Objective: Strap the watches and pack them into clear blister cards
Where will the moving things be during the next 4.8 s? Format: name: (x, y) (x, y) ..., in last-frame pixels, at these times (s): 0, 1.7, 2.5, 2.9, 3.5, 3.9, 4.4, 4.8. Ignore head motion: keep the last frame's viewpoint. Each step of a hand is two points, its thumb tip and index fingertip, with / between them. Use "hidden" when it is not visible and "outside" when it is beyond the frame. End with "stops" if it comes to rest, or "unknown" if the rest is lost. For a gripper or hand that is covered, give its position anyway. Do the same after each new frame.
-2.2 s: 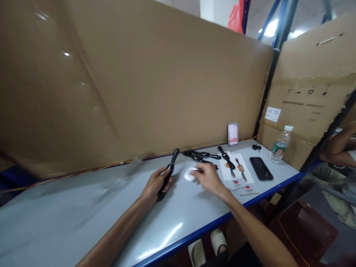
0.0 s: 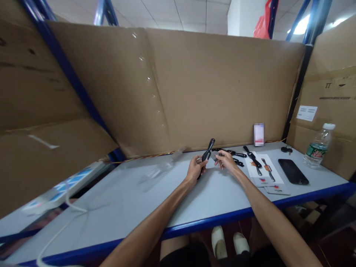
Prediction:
small flat metal plate: (215, 156) (213, 161) (214, 160) (213, 162) (211, 163) (215, 159) (216, 162) (215, 163)
right hand: (214, 157)/(216, 157) (210, 160)/(215, 163) (210, 160)/(215, 163) (213, 160)/(217, 162) (210, 164)/(214, 164) (217, 157)/(218, 161) (217, 160)/(217, 157) (214, 160)/(216, 161)

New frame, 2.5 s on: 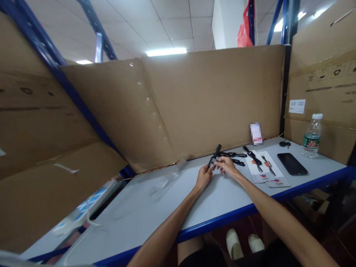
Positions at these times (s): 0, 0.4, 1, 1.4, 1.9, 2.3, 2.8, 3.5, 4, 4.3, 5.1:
black watch-shaped tool with two handles: (214, 158) (211, 159) (209, 159) (206, 161) (209, 161) (213, 160) (212, 159) (212, 159) (212, 158) (212, 160) (210, 161)
left hand: (215, 164)/(213, 170) (213, 163)/(212, 169) (214, 164)/(211, 169) (209, 160)/(208, 168) (208, 159)/(211, 168) (216, 165)/(213, 170) (216, 165)/(213, 170) (215, 165)/(213, 170) (216, 165)/(214, 169) (215, 164)/(214, 170) (214, 162)/(212, 168)
right hand: (212, 163)/(217, 165) (215, 161)/(219, 163) (212, 166)/(216, 165) (218, 158)/(219, 162) (218, 161)/(218, 159) (215, 162)/(218, 162) (214, 164)/(217, 165) (214, 163)/(216, 165) (214, 163)/(216, 167) (214, 164)/(215, 168) (242, 165)/(242, 163)

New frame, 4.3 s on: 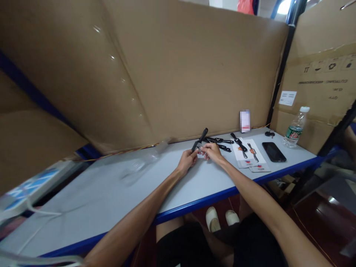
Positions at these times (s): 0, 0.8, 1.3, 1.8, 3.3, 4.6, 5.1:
black watch-shaped tool with two handles: (198, 143) (196, 144) (197, 145) (195, 145) (197, 142) (197, 151) (199, 152)
left hand: (201, 148)/(199, 153) (200, 146)/(198, 152) (199, 148)/(198, 153) (194, 145)/(197, 152) (200, 146)/(198, 152) (203, 150)/(199, 152) (202, 151)/(202, 152)
right hand: (199, 148)/(201, 152) (229, 150)/(229, 149) (204, 141)/(206, 143) (200, 144)/(201, 147) (218, 150)/(214, 149) (202, 147)/(199, 150) (203, 147)/(202, 148)

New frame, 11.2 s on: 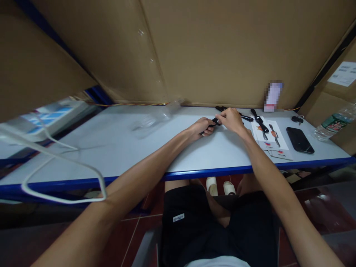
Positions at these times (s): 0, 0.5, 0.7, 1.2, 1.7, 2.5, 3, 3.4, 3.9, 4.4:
black watch-shaped tool with two handles: (215, 122) (215, 122) (215, 121) (216, 117) (212, 112) (214, 112) (203, 110) (212, 109) (222, 117) (220, 118)
small flat metal plate: hidden hidden hidden hidden hidden hidden (205, 109) (215, 110) hidden hidden
left hand: (216, 126)/(213, 124) (216, 126)/(212, 124) (216, 126)/(212, 124) (218, 122)/(215, 121) (214, 120)/(214, 121) (211, 119)/(213, 116) (207, 111)/(207, 113) (214, 110)/(213, 115) (195, 112)/(201, 103) (172, 114)/(175, 114)
right hand: (216, 115)/(218, 122) (216, 116)/(218, 122) (215, 115)/(217, 122) (221, 106)/(219, 113) (215, 114)/(216, 117) (217, 115)/(214, 122) (218, 108)/(218, 120) (206, 118)/(210, 125) (224, 119)/(225, 122) (223, 122)/(225, 121)

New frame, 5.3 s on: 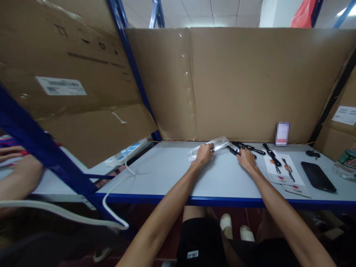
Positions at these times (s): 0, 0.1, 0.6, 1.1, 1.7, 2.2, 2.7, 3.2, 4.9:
clear plastic blister shell: (209, 148) (210, 148) (214, 141) (241, 131) (299, 112) (210, 142) (198, 145) (206, 147) (213, 148)
left hand: (212, 151)/(214, 151) (213, 151)/(215, 151) (214, 148)/(219, 148) (221, 145)/(224, 134) (222, 140)/(222, 133) (204, 133)/(214, 132) (189, 134)/(202, 134) (199, 134)/(214, 134) (207, 140)/(217, 140)
right hand: (238, 155)/(240, 154) (238, 155)/(239, 154) (238, 142)/(238, 143) (253, 161)/(250, 158) (287, 157)/(285, 155) (216, 159)/(217, 163) (242, 156)/(245, 154) (238, 157)/(242, 161) unknown

